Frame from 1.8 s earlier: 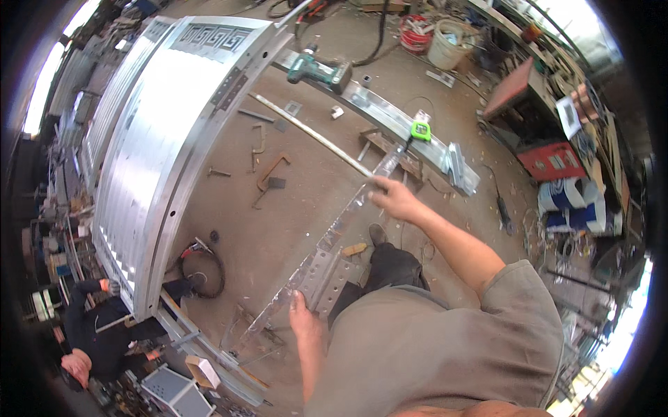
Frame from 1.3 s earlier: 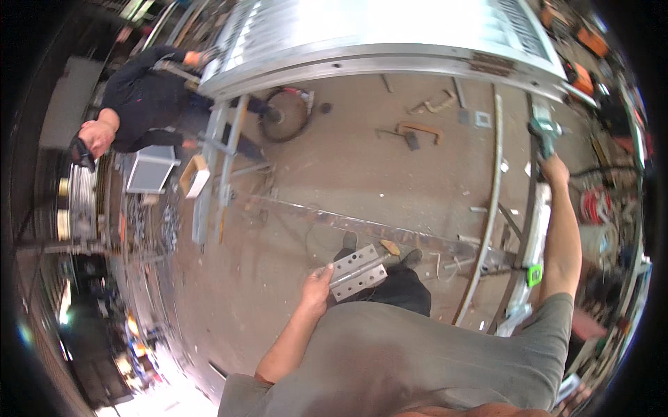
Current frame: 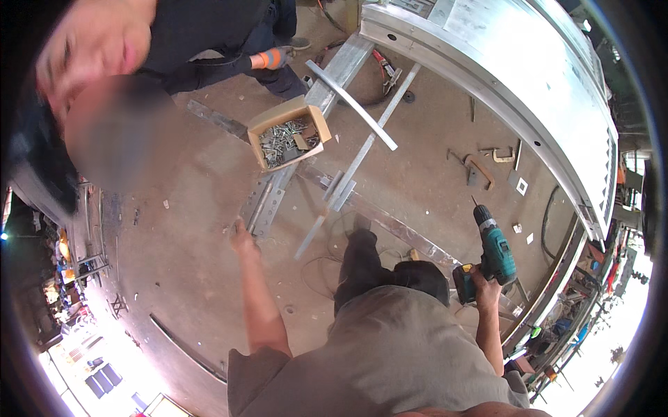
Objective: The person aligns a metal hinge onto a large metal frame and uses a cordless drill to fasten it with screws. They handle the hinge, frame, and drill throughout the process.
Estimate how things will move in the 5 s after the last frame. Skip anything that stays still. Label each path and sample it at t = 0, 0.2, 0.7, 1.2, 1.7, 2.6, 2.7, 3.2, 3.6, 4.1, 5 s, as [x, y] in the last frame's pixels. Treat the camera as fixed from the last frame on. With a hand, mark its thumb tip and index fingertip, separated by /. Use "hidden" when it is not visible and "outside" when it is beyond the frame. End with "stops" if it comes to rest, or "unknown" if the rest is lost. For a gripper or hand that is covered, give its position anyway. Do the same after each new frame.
large perforated metal hinge: [260, 206] [261, 201] [268, 190] hidden hidden hidden hidden hidden hidden hidden [253, 196]
teal cordless drill: [495, 251] [492, 246] [484, 239] [481, 250] [471, 233] [459, 243] [460, 243] [467, 244] [471, 248] [457, 242] [422, 242]
small metal screw: hidden hidden hidden hidden hidden [370, 194] [374, 195] [383, 213] [381, 213] hidden hidden
left hand: [239, 216]/[241, 219] [236, 208]/[232, 215] [256, 166]/[252, 157] [281, 135]/[284, 134] [284, 142]/[289, 143] [363, 195]/[364, 188] [367, 194]/[369, 187] [381, 215]/[379, 209] [398, 225]/[397, 211] [314, 200]/[325, 197] [253, 206]/[243, 194]
right hand: [474, 271]/[478, 265] [470, 266]/[475, 259] [460, 263]/[467, 252] [459, 272]/[466, 262] [445, 259]/[451, 242] [433, 269]/[429, 248] [434, 270]/[429, 248] [444, 275]/[438, 256] [444, 278]/[439, 259] [437, 270]/[430, 253] [406, 268]/[414, 259]

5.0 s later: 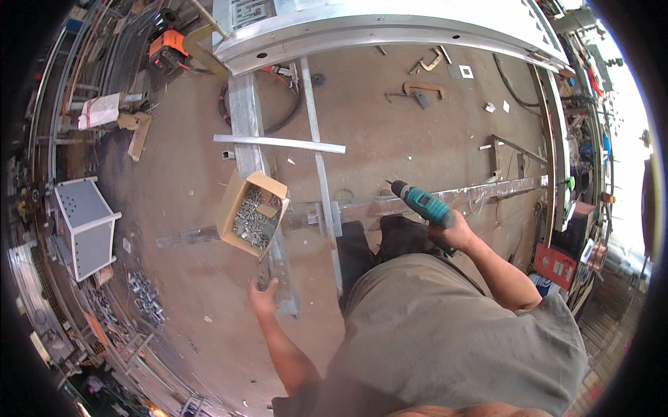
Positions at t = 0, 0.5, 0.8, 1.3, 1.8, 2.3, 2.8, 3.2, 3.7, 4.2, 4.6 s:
large perforated metal hinge: [267, 271] [293, 299] [315, 208] [397, 164] [351, 111] [335, 46] [326, 93] [297, 177] [354, 314] [329, 325] [321, 312]
teal cordless drill: [427, 205] [429, 203] [435, 191] [460, 173] [453, 173] [442, 171] [440, 158] [428, 149] [411, 180] [376, 211] [401, 229]
left hand: [275, 280]/[259, 276] [286, 303]/[280, 303] [314, 221]/[304, 212] [403, 167]/[381, 153] [352, 134]/[332, 109] [326, 57]/[326, 37] [323, 111]/[311, 88] [309, 193]/[281, 175] [368, 316]/[340, 310] [342, 327]/[318, 318] [338, 319]/[311, 305]
right hand: [430, 233]/[431, 220] [436, 227]/[435, 206] [446, 213]/[442, 193] [467, 195]/[461, 184] [456, 192]/[451, 178] [438, 187]/[435, 173] [438, 179]/[435, 171] [435, 179]/[425, 165] [432, 211]/[416, 185] [398, 226]/[387, 193] [417, 251]/[416, 219]

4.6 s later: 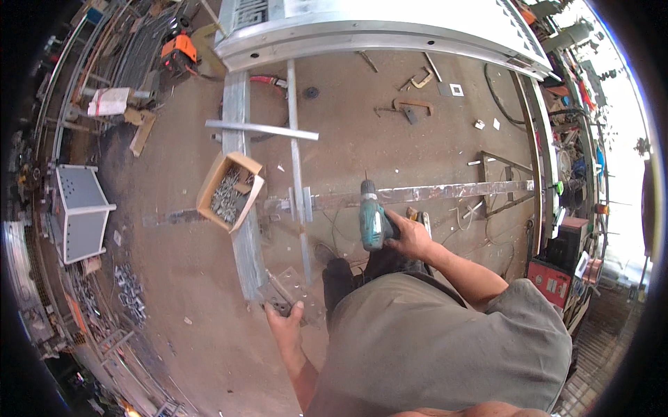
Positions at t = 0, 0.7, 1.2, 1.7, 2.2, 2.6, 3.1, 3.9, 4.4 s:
large perforated metal hinge: [285, 295] [353, 238] [347, 205] [334, 161] [342, 121] [375, 121] [374, 111] [333, 80] [317, 48]
teal cordless drill: [374, 221] [426, 164] [423, 23] [407, 12] stops
left hand: [301, 303]/[275, 288] [369, 249]/[336, 234] [362, 218]/[336, 204] [345, 166]/[321, 159] [353, 125]/[325, 117] [354, 113]/[341, 114] [321, 147]/[323, 139] [303, 76]/[303, 77] [288, 46]/[279, 44]
right hand: [389, 243]/[388, 210] [443, 184]/[442, 153] [447, 38]/[434, 14] [429, 21]/[414, 2] [411, 35]/[404, 19] [389, 111]/[383, 116] [392, 111]/[388, 110] [362, 87]/[358, 87] [339, 52]/[338, 49]

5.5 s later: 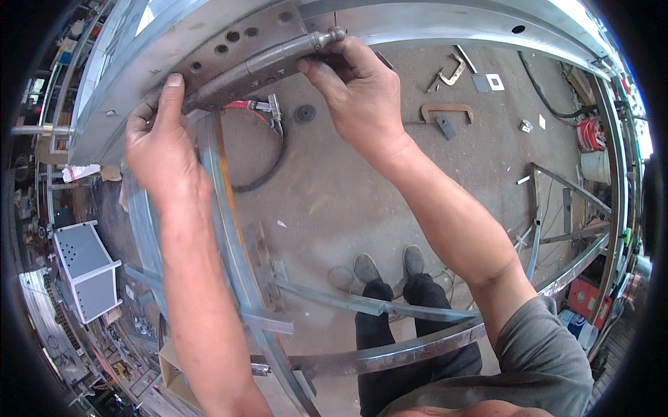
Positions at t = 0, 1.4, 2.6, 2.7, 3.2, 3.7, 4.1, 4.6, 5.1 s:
large perforated metal hinge: [254, 64] [227, 58] [351, 77] [366, 74] [380, 81] [310, 86] [239, 51] [239, 40] [240, 35]
left hand: [177, 75]/[167, 89] [197, 96]/[190, 101] [254, 99]/[229, 45] [251, 103]/[217, 40] [239, 96]/[214, 37] [227, 109]/[225, 94] [177, 88]/[161, 86] [177, 70]/[154, 70] [180, 60]/[152, 61]
right hand: [306, 68]/[314, 54] [307, 33]/[310, 33] [406, 96]/[403, 85] [421, 97]/[418, 82] [434, 102]/[430, 89] [360, 91]/[350, 71] [293, 48]/[298, 36] [299, 51]/[322, 30] [318, 44]/[344, 30]

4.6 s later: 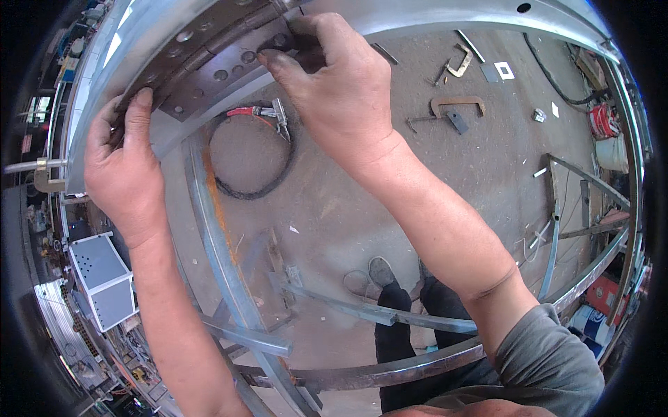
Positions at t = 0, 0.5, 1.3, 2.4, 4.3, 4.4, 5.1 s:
large perforated metal hinge: [206, 54] [203, 49] [202, 50] [205, 55] [175, 86] [177, 83] [178, 75]
left hand: [148, 95]/[129, 97] [148, 85]/[125, 88] [144, 87]/[121, 88] [153, 88]/[130, 92] [154, 97]/[117, 63] unknown
right hand: [273, 56]/[295, 29] [292, 45]/[317, 25] [278, 57]/[298, 44] [281, 49]/[301, 25] [276, 51]/[277, 41] stops

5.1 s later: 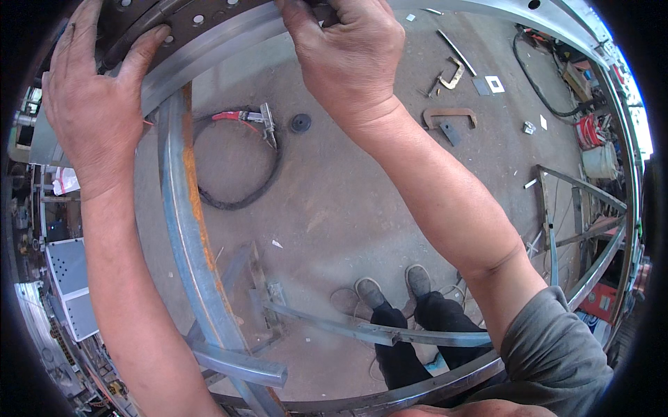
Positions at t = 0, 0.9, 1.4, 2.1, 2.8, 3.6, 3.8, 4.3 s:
large perforated metal hinge: [177, 10] [171, 10] [171, 11] [171, 10] [180, 0] [142, 28] [170, 6] outside
small metal screw: hidden hidden hidden hidden hidden [105, 23] hidden [300, 56]
left hand: [158, 30]/outside [156, 24]/outside [156, 27]/outside [158, 26]/outside [163, 26]/outside [172, 43]/outside [178, 44]/outside [170, 34]/outside
right hand: [297, 0]/outside outside outside outside outside unknown

